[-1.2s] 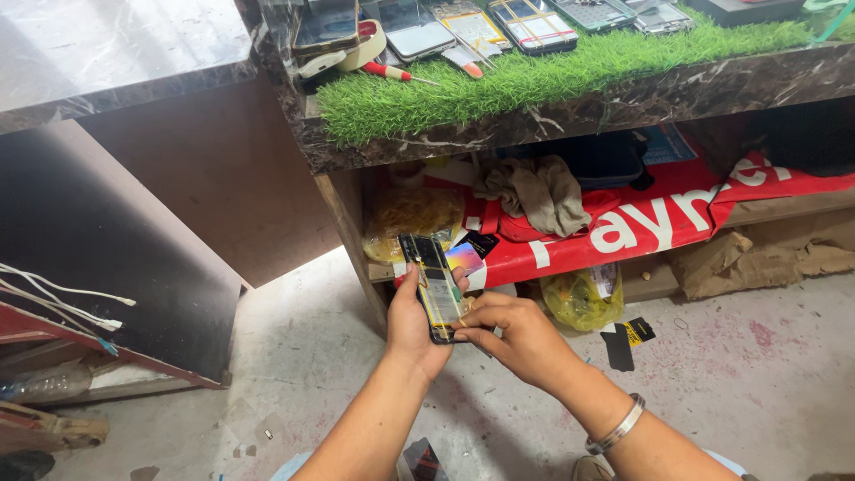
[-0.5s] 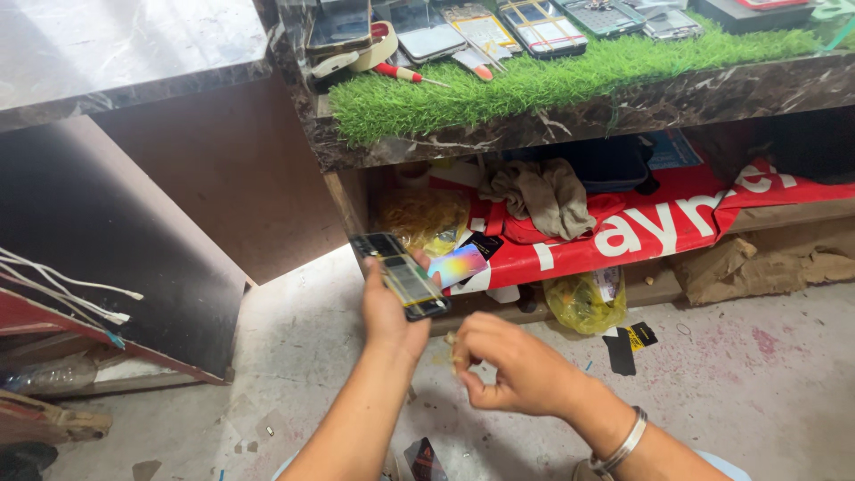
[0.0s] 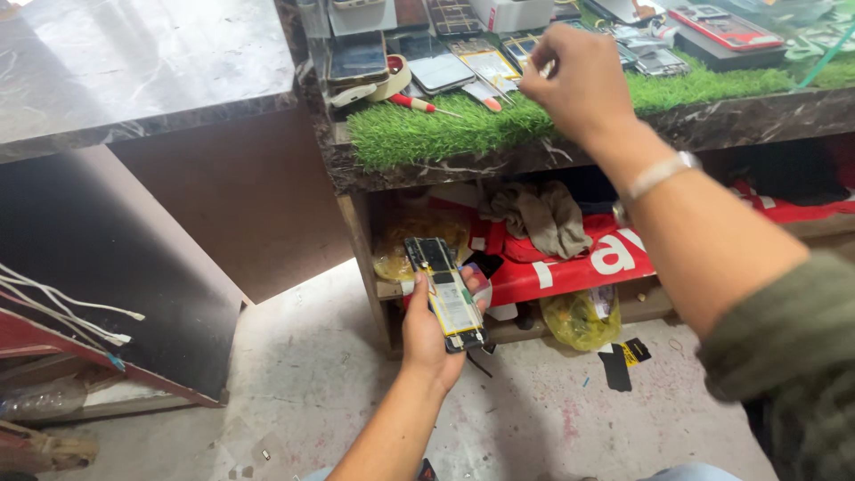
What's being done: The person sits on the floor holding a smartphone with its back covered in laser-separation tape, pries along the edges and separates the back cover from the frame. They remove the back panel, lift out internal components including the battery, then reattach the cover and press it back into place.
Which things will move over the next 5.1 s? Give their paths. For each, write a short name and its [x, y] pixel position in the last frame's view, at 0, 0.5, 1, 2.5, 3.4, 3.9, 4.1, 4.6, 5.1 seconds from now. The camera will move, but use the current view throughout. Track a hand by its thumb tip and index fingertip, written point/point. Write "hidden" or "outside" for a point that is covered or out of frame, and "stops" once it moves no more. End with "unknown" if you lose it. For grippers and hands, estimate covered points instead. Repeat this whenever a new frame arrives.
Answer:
smartphone with exposed battery: [445, 294] [444, 290] [469, 297] [506, 331] [481, 306] [457, 290] [446, 290] [462, 296] [481, 294]
yellow rubber band: hidden hidden hidden [541, 288] [515, 73] hidden hidden hidden hidden
left hand: [416, 275]/[456, 262] [414, 272]/[455, 259] [431, 276]/[480, 261] [490, 306]/[523, 299] [456, 278]/[502, 271] [423, 267]/[467, 247] [417, 273]/[458, 252] [445, 284]/[462, 258] [455, 294]/[494, 285]
right hand: [526, 72]/[537, 65] [514, 29]/[518, 25] [497, 310]/[496, 294] [563, 268]/[555, 281] [513, 65]/[525, 58] [531, 203]/[532, 204] [473, 354]/[474, 348] [469, 353]/[475, 362] [472, 310]/[485, 315]

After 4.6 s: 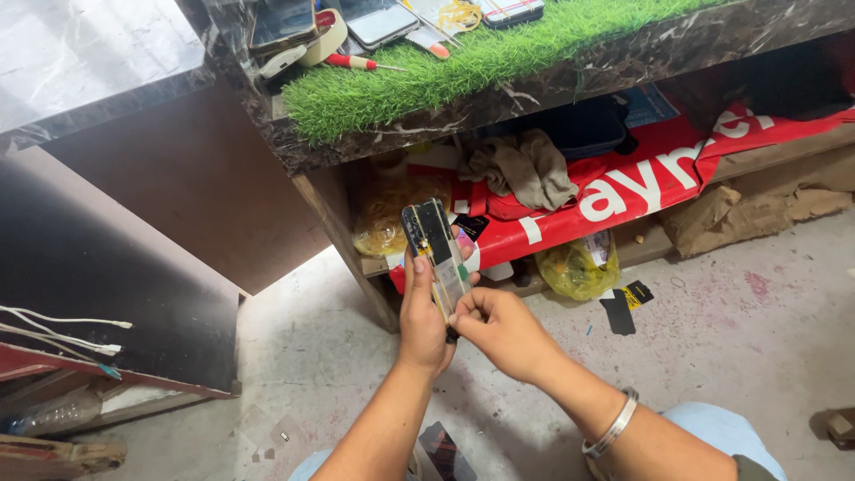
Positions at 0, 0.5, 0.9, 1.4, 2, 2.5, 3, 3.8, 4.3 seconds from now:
smartphone with exposed battery: [438, 265] [461, 259] [467, 283] [446, 271] [430, 269] [423, 269] [477, 283] [440, 267] [436, 264]
yellow rubber band: hidden hidden hidden hidden [458, 285] [477, 290] [518, 254] hidden hidden
left hand: [417, 255]/[435, 225] [433, 263]/[474, 248] [417, 259]/[486, 243] [412, 248]/[451, 222] [443, 270]/[428, 224] [432, 273]/[416, 223] [481, 296]/[486, 237] [447, 275]/[443, 218] [399, 247]/[433, 224]
right hand: [454, 321]/[462, 329] [448, 278]/[464, 281] [472, 52]/[485, 58] [504, 115]/[509, 113] [469, 307]/[478, 307] [487, 306]/[502, 309] [517, 247]/[533, 254] outside [448, 324]/[460, 272]

